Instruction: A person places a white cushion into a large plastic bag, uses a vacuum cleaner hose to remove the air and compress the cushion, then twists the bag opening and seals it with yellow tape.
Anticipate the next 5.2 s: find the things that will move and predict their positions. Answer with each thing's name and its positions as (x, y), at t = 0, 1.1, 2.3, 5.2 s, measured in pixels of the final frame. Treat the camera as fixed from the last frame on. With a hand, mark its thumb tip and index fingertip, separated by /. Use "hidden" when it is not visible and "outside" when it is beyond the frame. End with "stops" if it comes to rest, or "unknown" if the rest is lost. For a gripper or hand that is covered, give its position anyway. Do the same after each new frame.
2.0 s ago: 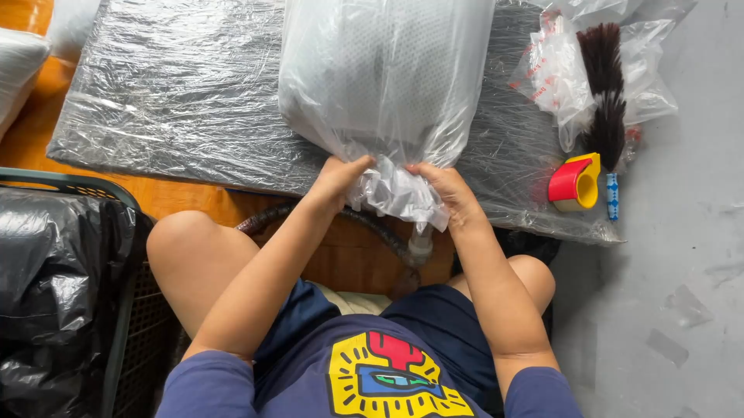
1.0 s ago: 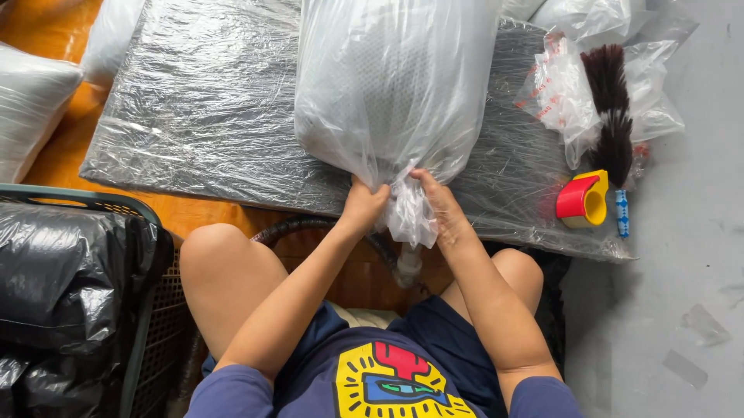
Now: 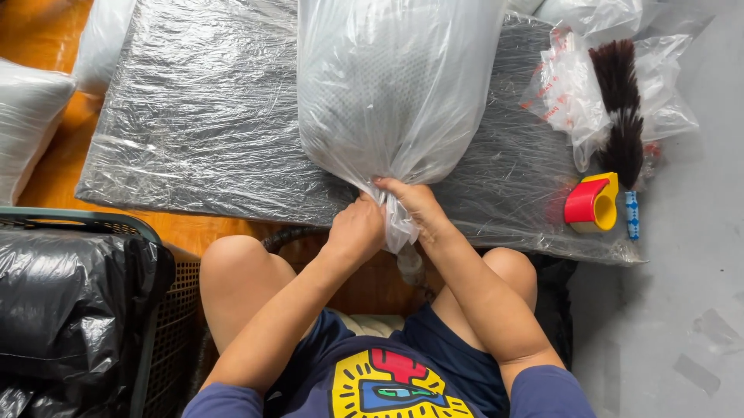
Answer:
white cushion in clear plastic bag: (395, 91) (396, 87) (390, 81) (401, 72)
vacuum cleaner hose: (389, 254) (388, 255) (343, 243) (387, 254)
left hand: (383, 210)/(364, 203) (364, 206)/(362, 179) (402, 224)/(391, 223) (218, 386)/(192, 368)
right hand: (378, 184)/(388, 183) (374, 193)/(374, 187) (382, 179)/(392, 188) (393, 184)/(393, 188)

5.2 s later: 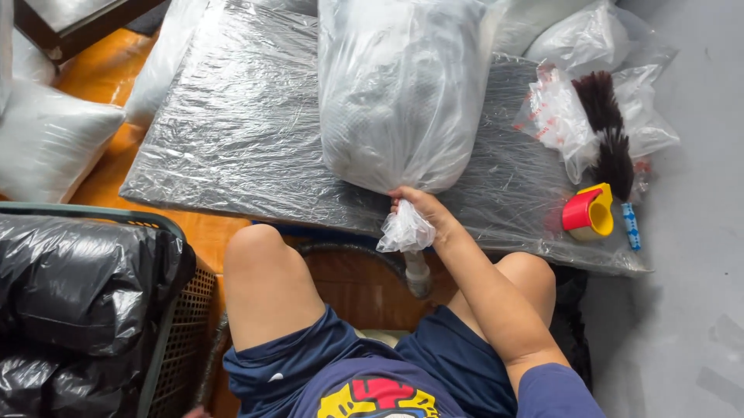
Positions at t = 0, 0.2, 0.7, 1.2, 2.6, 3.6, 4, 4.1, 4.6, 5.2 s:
white cushion in clear plastic bag: (401, 93) (399, 96) (394, 97) (392, 105) (394, 134) (389, 130) stops
vacuum cleaner hose: (389, 260) (387, 262) (386, 265) (385, 266) (367, 250) (364, 247) stops
left hand: (220, 401)/(197, 380) (245, 382)/(229, 359) (291, 269)/(289, 256) (504, 358)/(500, 333) (424, 130)/(401, 90) (421, 138)/(401, 103) (415, 104)/(391, 66) (418, 112)/(397, 70) (421, 117)/(395, 81) (420, 117)/(394, 83)
right hand: (395, 194)/(395, 198) (392, 197)/(390, 201) (390, 198)/(388, 202) (390, 200)/(400, 208) (379, 244)/(379, 251) (375, 242)/(390, 252) (374, 244)/(374, 250) stops

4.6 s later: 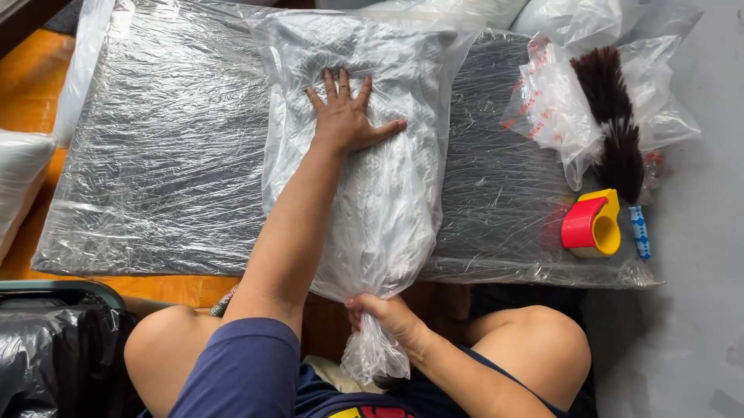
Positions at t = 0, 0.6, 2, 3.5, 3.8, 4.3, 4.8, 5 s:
white cushion in clear plastic bag: (358, 151) (360, 150) (359, 149) (359, 159) (355, 173) (360, 165) stops
vacuum cleaner hose: (339, 304) (339, 304) (233, 284) hidden (222, 310) (228, 311) (339, 313) (338, 314)
left hand: (403, 125)/(369, 76) (402, 125)/(368, 78) (431, 85)/(415, 44) (421, 200)/(390, 144) (413, 203)/(390, 138) (414, 201)/(393, 141) (418, 203)/(393, 147) (417, 203)/(393, 147)
right hand: (354, 304)/(357, 315) (353, 304)/(356, 313) (347, 302)/(343, 307) (349, 299)/(365, 309) (354, 311)/(354, 321) (354, 313)/(358, 322) (352, 307)/(370, 318) (352, 307)/(371, 317)

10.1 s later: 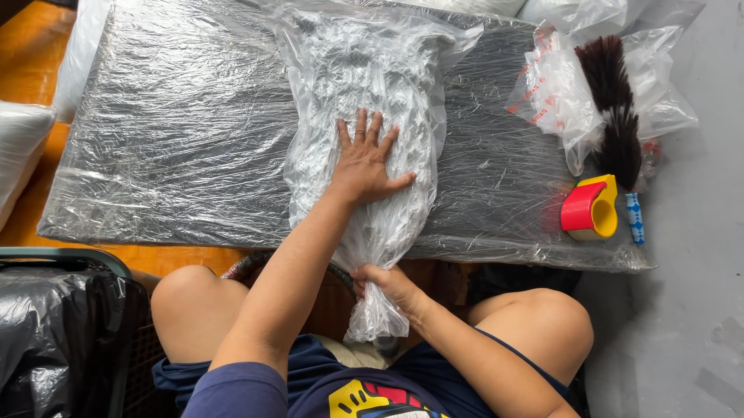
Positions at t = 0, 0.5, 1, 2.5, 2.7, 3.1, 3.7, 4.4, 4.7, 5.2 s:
vacuum cleaner hose: (342, 275) (341, 274) (342, 274) (247, 263) (255, 250) (243, 246) (322, 262) (329, 293) (332, 286) (339, 286)
left hand: (416, 177)/(395, 130) (416, 177)/(395, 130) (416, 176)/(395, 130) (438, 100)/(419, 57) (450, 78)/(435, 39) (452, 75)/(430, 58) (349, 168)/(316, 135) (327, 140)/(290, 150) (329, 146)/(293, 156) (412, 192)/(365, 135)
right hand: (355, 272)/(374, 280) (354, 272)/(374, 280) (355, 272)/(373, 280) (356, 274)/(351, 272) (359, 269)/(354, 269) (360, 272)/(354, 266) (358, 277)/(360, 284) (357, 267)/(375, 276) (353, 272)/(369, 280) (354, 273)/(357, 274)

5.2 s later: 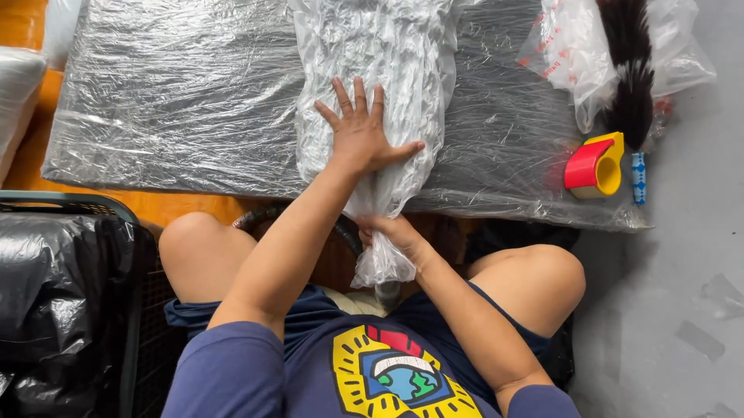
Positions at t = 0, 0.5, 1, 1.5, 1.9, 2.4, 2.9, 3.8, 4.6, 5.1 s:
white cushion in clear plastic bag: (374, 87) (375, 85) (376, 81) (372, 83) (379, 85) (376, 84) (384, 101) (381, 101) (380, 97) (373, 95)
left hand: (422, 145)/(378, 87) (416, 148)/(378, 89) (414, 152)/(379, 95) (414, 151)/(377, 95) (418, 152)/(380, 96) (418, 150)/(379, 97) (354, 50)/(318, 54) (362, 6)/(319, 10) outside (449, 27)/(450, 11)
right hand: (362, 223)/(365, 224) (361, 222)/(377, 229) (357, 221)/(374, 230) (357, 226)/(371, 229) (362, 229)/(373, 229) (360, 230)/(370, 229) (362, 229)/(375, 238) (363, 235)/(356, 223) (365, 236)/(357, 222) (369, 230)/(362, 220)

